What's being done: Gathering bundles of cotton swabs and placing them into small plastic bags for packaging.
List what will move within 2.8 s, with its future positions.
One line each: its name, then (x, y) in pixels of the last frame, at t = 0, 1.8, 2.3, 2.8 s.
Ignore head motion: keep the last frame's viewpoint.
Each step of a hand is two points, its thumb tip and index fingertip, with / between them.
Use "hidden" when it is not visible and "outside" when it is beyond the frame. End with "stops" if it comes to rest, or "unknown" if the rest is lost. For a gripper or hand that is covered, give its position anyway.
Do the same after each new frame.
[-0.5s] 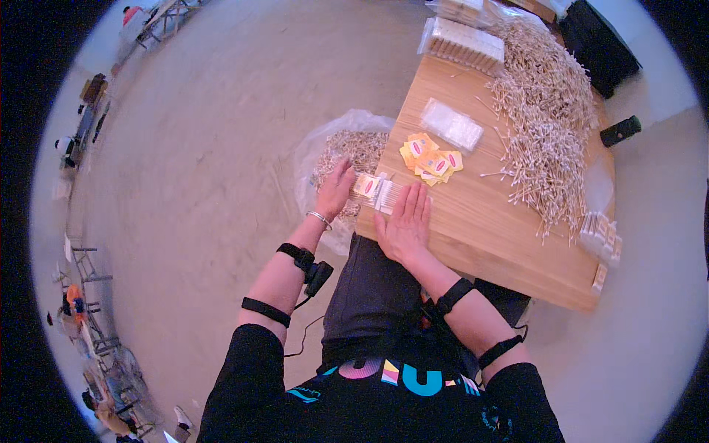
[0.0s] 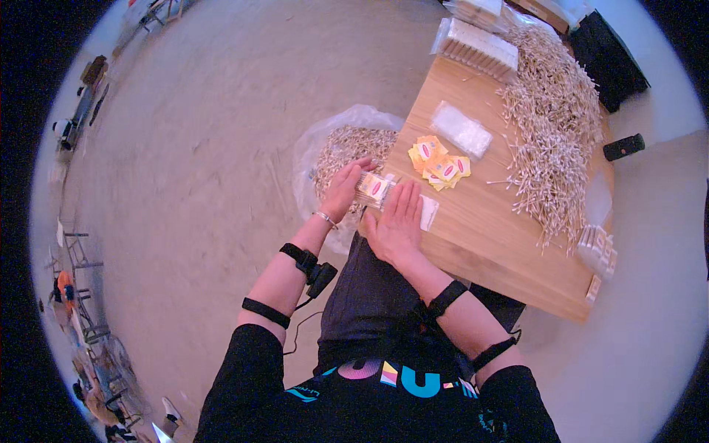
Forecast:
handful of loose cotton swabs: hidden (527, 214) (489, 193) (480, 199)
left hand: (358, 164)/(369, 160) (460, 230)/(470, 209) (464, 226)/(472, 204) (463, 223)/(470, 207)

